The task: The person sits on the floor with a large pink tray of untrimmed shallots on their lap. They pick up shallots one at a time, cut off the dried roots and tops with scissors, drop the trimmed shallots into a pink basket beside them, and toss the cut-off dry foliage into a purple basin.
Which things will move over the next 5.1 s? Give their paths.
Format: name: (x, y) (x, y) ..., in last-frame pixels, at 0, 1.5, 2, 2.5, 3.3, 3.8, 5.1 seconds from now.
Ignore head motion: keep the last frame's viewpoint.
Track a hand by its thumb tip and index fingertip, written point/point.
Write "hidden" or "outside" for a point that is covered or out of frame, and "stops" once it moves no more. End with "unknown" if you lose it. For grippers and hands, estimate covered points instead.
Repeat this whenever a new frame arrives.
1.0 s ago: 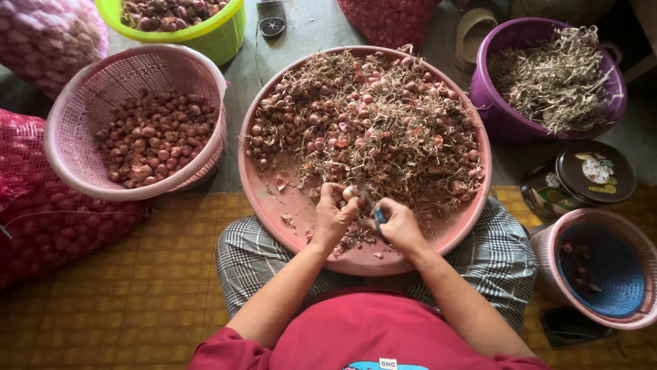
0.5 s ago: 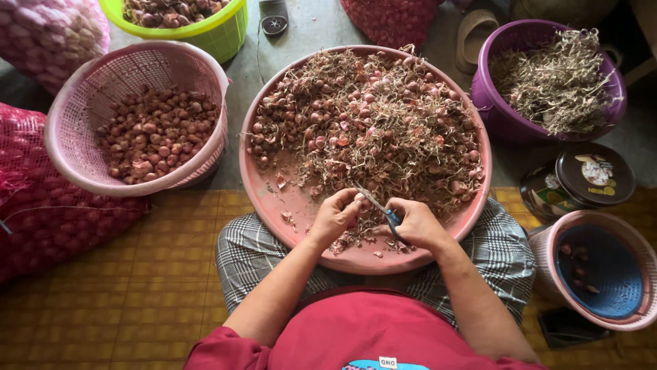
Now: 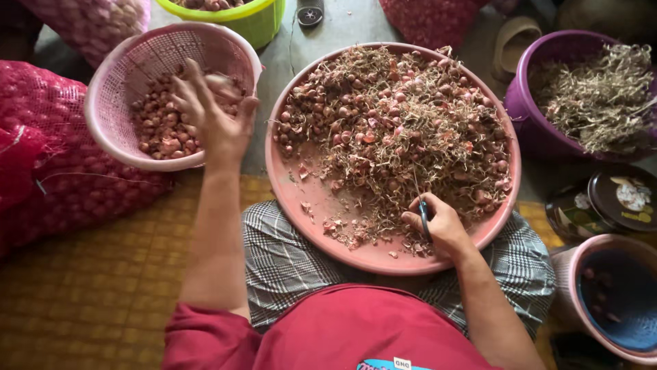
blue-handled scissors: (422, 207) (395, 207) (411, 207) (393, 222) (407, 214) (402, 217) (402, 217)
left hand: (234, 94)/(233, 81) (374, 203)/(373, 198) (372, 204)/(376, 195) (372, 203)/(372, 201) (349, 182)/(357, 177) (355, 202)/(362, 190) (350, 178)/(356, 169)
right hand: (403, 217)/(412, 211) (378, 214)/(386, 195) (392, 216)/(400, 200) (380, 239)/(389, 224) (388, 224)/(399, 215) (384, 229)/(396, 220) (384, 226)/(395, 220)

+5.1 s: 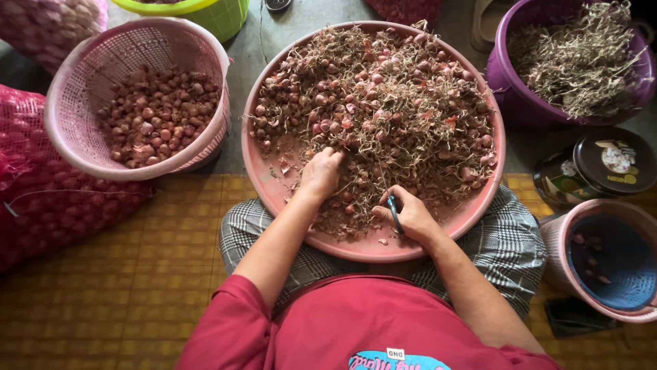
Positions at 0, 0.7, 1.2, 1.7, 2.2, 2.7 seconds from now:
blue-handled scissors: (390, 200) (408, 181) (415, 181) (400, 193) (376, 203) (395, 195)
small red shallot: hidden hidden hidden hidden (357, 185) (335, 175)
left hand: (336, 166)/(340, 156) (373, 197)/(373, 196) (252, 123)/(239, 114) (344, 150)/(342, 148) (351, 177)/(355, 175) (337, 170)/(340, 170)
right hand: (373, 211)/(383, 204) (387, 186)/(397, 173) (395, 189)/(406, 174) (382, 204)/(398, 192) (361, 216)/(375, 205) (376, 206)/(393, 196)

